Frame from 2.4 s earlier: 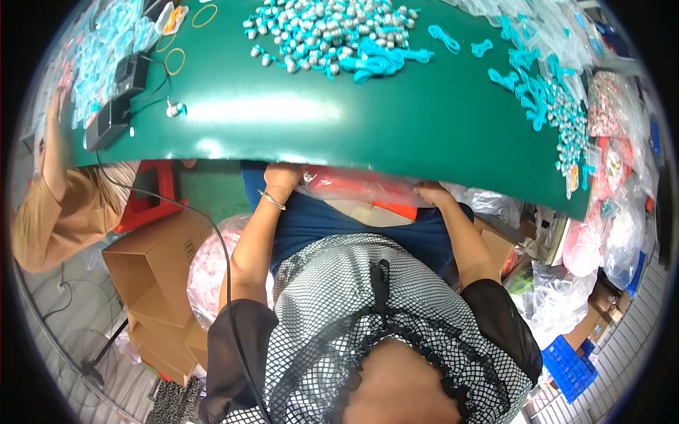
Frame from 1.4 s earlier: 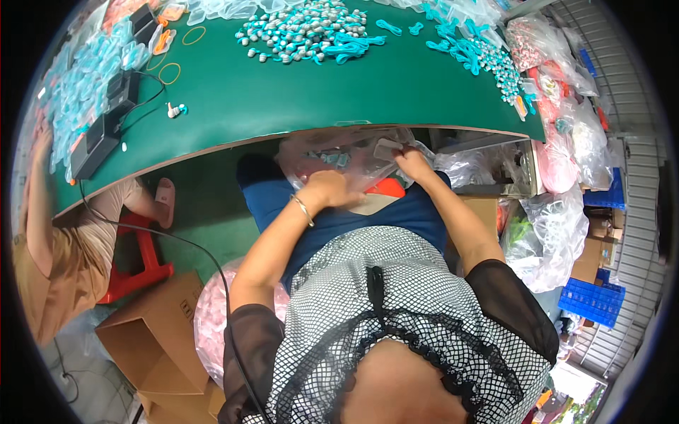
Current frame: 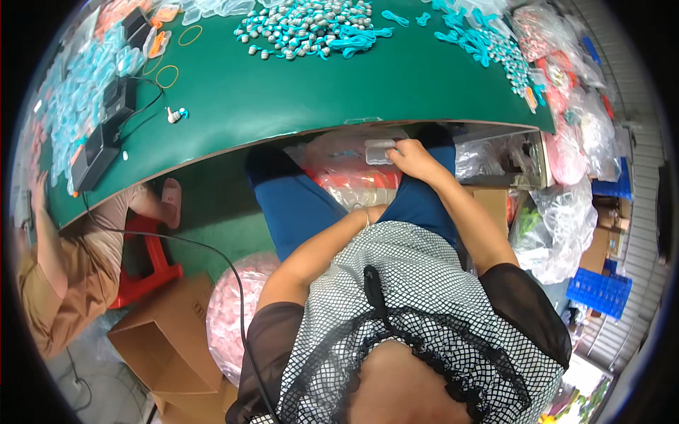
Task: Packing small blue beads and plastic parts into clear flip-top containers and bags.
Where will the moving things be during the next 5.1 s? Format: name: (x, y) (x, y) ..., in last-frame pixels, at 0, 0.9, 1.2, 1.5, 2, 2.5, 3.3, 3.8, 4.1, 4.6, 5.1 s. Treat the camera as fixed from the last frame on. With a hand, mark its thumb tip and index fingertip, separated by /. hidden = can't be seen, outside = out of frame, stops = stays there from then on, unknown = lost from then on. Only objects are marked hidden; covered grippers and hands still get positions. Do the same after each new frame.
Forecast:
clear plastic bag: (355, 173) (363, 168) (390, 162) stops
clear flip-top case: (380, 152) (432, 115) (405, 77) (417, 77) (426, 117) (404, 77) (403, 86) (409, 92) stops
coiled blue cord: hidden hidden hidden hidden hidden (441, 64) (435, 70) (438, 73) (426, 92) (405, 99) (411, 95)
left hand: (395, 227)/(403, 219) (349, 169)/(345, 157) (404, 105)/(406, 71) (411, 74)/(419, 42) (418, 114)/(416, 74) (396, 75)/(392, 51) (400, 91)/(386, 62) (411, 112)/(398, 67) (414, 116)/(397, 68) stops
right hand: (387, 153)/(394, 155) (435, 117)/(425, 119) (416, 80)/(417, 89) (419, 79)/(425, 86) (413, 49)/(410, 51) (435, 66)/(429, 54) (442, 78)/(438, 55) (447, 79)/(448, 67) (441, 96)/(441, 87) (420, 107)/(418, 99) (434, 82)/(434, 74)

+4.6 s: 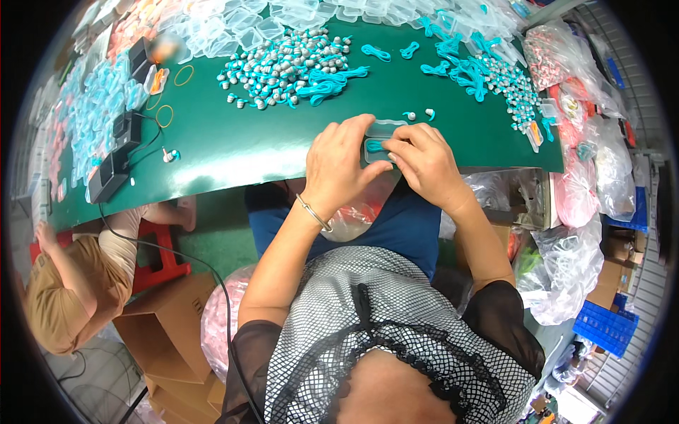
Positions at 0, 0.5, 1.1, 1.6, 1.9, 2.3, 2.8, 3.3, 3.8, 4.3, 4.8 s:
clear flip-top case: (381, 141) (385, 140) (384, 137) (384, 140) (385, 140) (386, 140) (386, 139) (386, 137) (384, 143) (378, 155) hidden
blue and grey earplug: (410, 116) (412, 115) (380, 154) (379, 153) (379, 153) (379, 153) (379, 153) (379, 153) hidden hidden hidden
blue and grey earplug: (430, 113) (430, 113) (430, 113) (430, 118) (437, 116) (442, 115) (436, 126) (390, 152) hidden hidden hidden
left hand: (387, 167)/(372, 118) (388, 164)/(371, 118) (384, 161)/(370, 119) (385, 165)/(370, 118) (386, 165)/(371, 118) (388, 164)/(370, 119) (388, 164)/(370, 118) (390, 163)/(371, 118) (381, 155)/(375, 131) (372, 155)/(366, 143) (352, 128)/(349, 128)
right hand: (396, 154)/(393, 146) (418, 123)/(417, 115) (388, 156)/(390, 152) (428, 126)/(428, 116) (429, 121)/(430, 109) (443, 117)/(442, 110) (439, 126)/(436, 118) (399, 153)/(399, 145) (395, 157)/(388, 131) (385, 166)/(384, 149) (348, 190)/(355, 183)

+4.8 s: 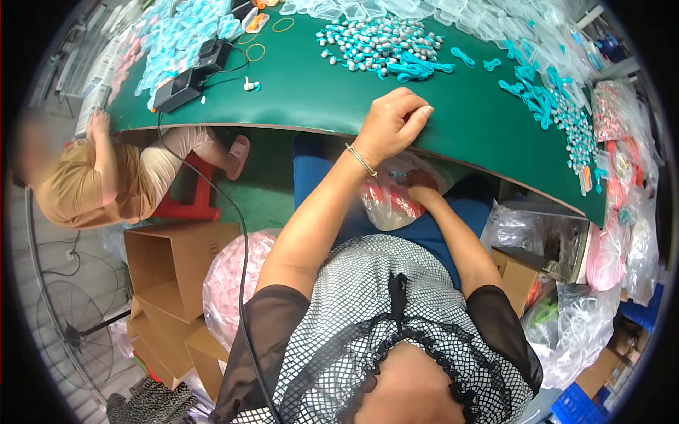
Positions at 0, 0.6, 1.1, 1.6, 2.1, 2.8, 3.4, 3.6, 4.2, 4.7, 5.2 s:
bunch of clear cases: hidden hidden hidden (484, 11) (472, 7) (454, 47) (459, 40) stops
clear flip-top case: hidden hidden hidden hidden hidden (479, 75) (492, 67) (494, 105) (468, 116) (478, 123) (473, 121)
coiled blue cord: hidden hidden hidden hidden hidden hidden (416, 62) (407, 63) (443, 90) (456, 101) (456, 101)
left hand: (427, 109)/(424, 108) (422, 110)/(423, 108) (420, 112)/(421, 110) (425, 122)/(427, 119) (426, 71)/(428, 66) (421, 76)/(422, 65) (403, 80)/(404, 60) (392, 82)/(390, 64) (423, 99)/(421, 94) (381, 72)/(382, 65) (395, 91)/(392, 87)
right hand: (400, 182)/(408, 178) (412, 171)/(414, 170) (442, 186)/(440, 180) (496, 140)/(493, 129) (467, 2)/outside (459, 45)/(460, 26) (490, 89)/(495, 70) (495, 107)/(506, 89) (476, 125)/(482, 110) (488, 131)/(491, 120) (563, 133)/(568, 124)

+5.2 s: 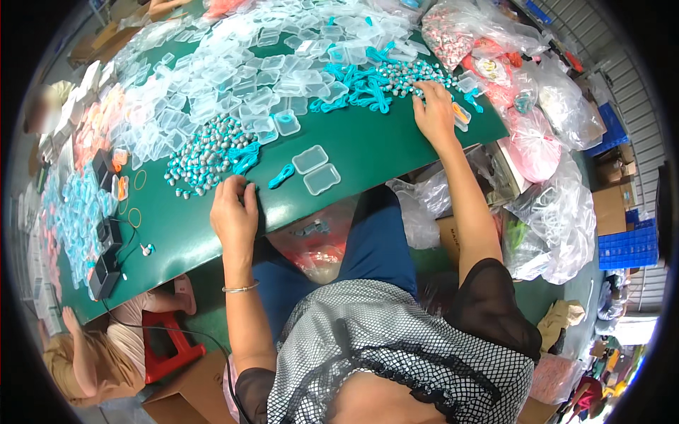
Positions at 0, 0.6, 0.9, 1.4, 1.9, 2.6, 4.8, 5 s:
blue and grey earplug: hidden (256, 187) (257, 185) (266, 186) (292, 182) (323, 180) stops
blue and grey earplug: hidden hidden hidden hidden (385, 135) (329, 177) stops
coiled blue cord: hidden hidden (365, 111) (354, 134) stops
left hand: (249, 185)/(246, 183) (252, 188)/(251, 185) (253, 187)/(251, 183) (262, 188)/(261, 180) (292, 188)/(290, 176) (323, 185)/(317, 178) (327, 193)/(312, 167) (327, 193)/(309, 162)
right hand: (416, 98)/(415, 86) (389, 89)/(395, 83) (376, 105)/(380, 103) (377, 109)/(376, 107) (391, 133)/(388, 125) (335, 176)/(332, 172) (337, 157)/(326, 149) (334, 151)/(325, 139)

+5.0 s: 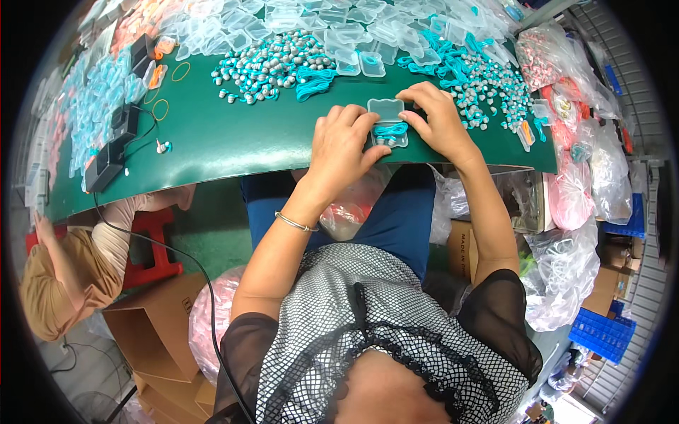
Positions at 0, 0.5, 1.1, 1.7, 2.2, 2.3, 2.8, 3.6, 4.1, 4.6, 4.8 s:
clear flip-top case: (387, 122) (391, 129) (387, 132) (388, 130) (383, 131) (376, 131) (324, 134) stops
clear flip-top case: (370, 61) (370, 61) (370, 61) (370, 61) (370, 61) (370, 61) (377, 63) (394, 120) stops
blue and grey earplug: hidden hidden hidden hidden hidden hidden hidden (278, 94) (387, 133) stops
blue and grey earplug: hidden hidden hidden hidden hidden hidden hidden (450, 104) (396, 134) stops
left hand: (383, 150)/(377, 113) (384, 150)/(385, 106) (384, 147)/(386, 111) (384, 143)/(384, 113) (380, 137)/(380, 119) (372, 136)/(372, 119) (307, 128)/(305, 114) (277, 98)/(279, 90) (381, 134)/(381, 126) (382, 144)/(383, 119) (382, 145)/(385, 118)
right hand: (404, 112)/(400, 97) (417, 132)/(414, 122) (409, 142)/(410, 111) (403, 143)/(408, 129) (396, 135)/(395, 117) (388, 137)/(387, 120) (379, 81)/(374, 70) (445, 108)/(445, 101) (399, 138)/(405, 135) (436, 110)/(438, 103) (435, 112)/(435, 104)

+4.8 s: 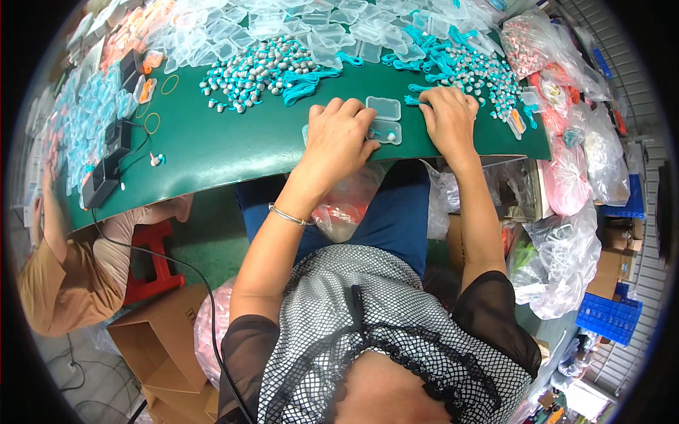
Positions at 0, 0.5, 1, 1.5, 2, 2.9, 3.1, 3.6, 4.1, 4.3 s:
clear flip-top case: (384, 121) (378, 120) (381, 128) (384, 128) (346, 127) (317, 137) stops
coiled blue cord: (414, 101) (379, 127) (321, 133) (321, 133) (321, 133) (321, 133) (321, 133) (321, 133) hidden hidden
clear flip-top case: hidden hidden hidden (368, 50) (370, 49) (389, 93) (379, 110) stops
blue and grey earplug: hidden hidden hidden hidden hidden hidden hidden hidden (450, 90) (401, 116)
left hand: (372, 144)/(373, 117) (372, 145)/(370, 118) (374, 143)/(370, 106) (375, 133)/(369, 121) (342, 141)/(340, 120) (278, 99)/(275, 96) (276, 99)/(273, 96) (287, 101)/(283, 94) (379, 127)/(380, 120) (377, 125)/(377, 121)
right hand: (423, 107)/(423, 99) (394, 126)/(391, 116) (394, 124)/(392, 112) (391, 133)/(387, 115) (367, 77)/(367, 62) (402, 93)/(402, 79) (403, 110)/(404, 99) (438, 89)/(440, 87) (438, 89)/(441, 85) (404, 119)/(406, 113)

